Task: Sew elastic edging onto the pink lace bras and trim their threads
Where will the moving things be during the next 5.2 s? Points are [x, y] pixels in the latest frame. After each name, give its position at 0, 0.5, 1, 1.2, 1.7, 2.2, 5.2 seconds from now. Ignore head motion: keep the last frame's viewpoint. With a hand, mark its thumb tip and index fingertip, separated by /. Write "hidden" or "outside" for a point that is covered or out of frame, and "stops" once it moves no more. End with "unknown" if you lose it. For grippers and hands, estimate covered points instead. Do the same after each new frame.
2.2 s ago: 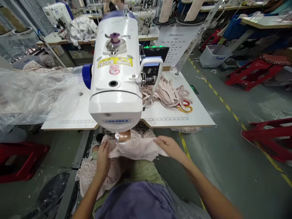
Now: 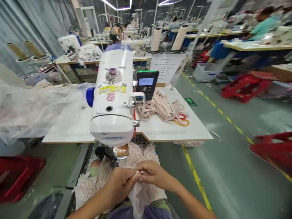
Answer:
pink lace bra: [141, 192] [128, 164] [129, 163] [123, 164] [132, 165] [125, 163] [128, 157]
left hand: [137, 174]/[127, 183] [116, 148]/[113, 156] [115, 147]/[115, 152] [112, 148]/[111, 152] [111, 146]/[111, 150] outside/[150, 179] [112, 147]/[111, 147]
right hand: [139, 180]/[136, 169] [127, 147]/[132, 153] [128, 146]/[129, 148] [130, 175]/[125, 171] [146, 169]/[144, 174] [138, 202]/[137, 209] unknown

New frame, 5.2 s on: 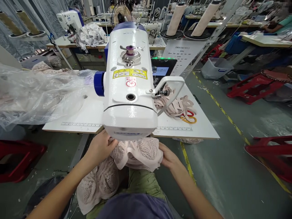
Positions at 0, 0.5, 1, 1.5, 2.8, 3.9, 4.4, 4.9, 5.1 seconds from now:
pink lace bra: [136, 152] [138, 178] [132, 157] [130, 157] [148, 153] hidden hidden [132, 160] [132, 160]
pink lace bra: [98, 181] [98, 181] [98, 181] [98, 181] [98, 181] hidden hidden [117, 218] [133, 190]
left hand: [116, 139]/[115, 140] [131, 165]/[122, 170] [118, 139]/[119, 137] [114, 139]/[114, 138] [113, 151]/[118, 148] unknown

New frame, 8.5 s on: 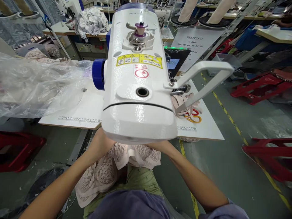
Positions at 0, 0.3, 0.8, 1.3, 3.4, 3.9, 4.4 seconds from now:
pink lace bra: [136, 155] [136, 154] [130, 154] [136, 153] [133, 156] [134, 160] [139, 155]
left hand: [120, 135]/[113, 137] [115, 124]/[108, 134] [116, 133]/[107, 139] [111, 135]/[112, 135] unknown
right hand: [132, 139]/[136, 141] [134, 138]/[138, 139] [139, 151]/[132, 147] [154, 143]/[150, 140] [140, 143]/[148, 151] [153, 152]/[158, 159] [159, 152]/[159, 145]

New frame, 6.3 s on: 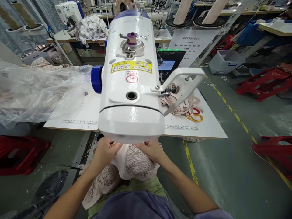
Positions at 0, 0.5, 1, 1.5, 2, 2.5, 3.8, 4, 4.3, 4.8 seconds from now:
pink lace bra: [135, 161] [133, 160] [133, 160] [140, 161] [140, 184] [134, 156] [135, 153] [136, 152] [145, 160] [129, 161]
left hand: [122, 141]/[114, 153] [121, 139]/[117, 145] [116, 138]/[114, 144] [114, 142]/[114, 141] [137, 170]/[126, 178] [122, 139]/[115, 146] [118, 136]/[115, 141] [117, 136]/[115, 141] [123, 161]/[125, 151] [122, 143]/[120, 147]
right hand: [134, 141]/[138, 148] [133, 140]/[134, 141] [138, 169]/[137, 169] [156, 163]/[152, 171] [142, 172]/[137, 166] [133, 143]/[137, 147] [147, 149]/[142, 145] [151, 145]/[148, 143] [161, 154]/[156, 153] [132, 145]/[141, 153]

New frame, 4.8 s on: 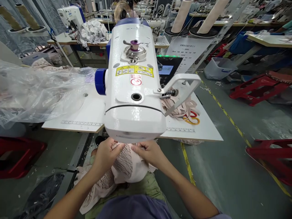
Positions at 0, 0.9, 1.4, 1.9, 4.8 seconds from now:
pink lace bra: [129, 162] [131, 158] [132, 156] [142, 169] [156, 150]
pink lace bra: [98, 186] [98, 186] [98, 186] [98, 186] [146, 185]
left hand: [122, 144]/[120, 148] [114, 151]/[110, 139] [123, 171]/[120, 158] [98, 169]/[105, 168] unknown
right hand: [132, 146]/[141, 154] [137, 143]/[146, 151] [145, 149]/[151, 157] [171, 163]/[181, 170] [136, 173]/[139, 171]

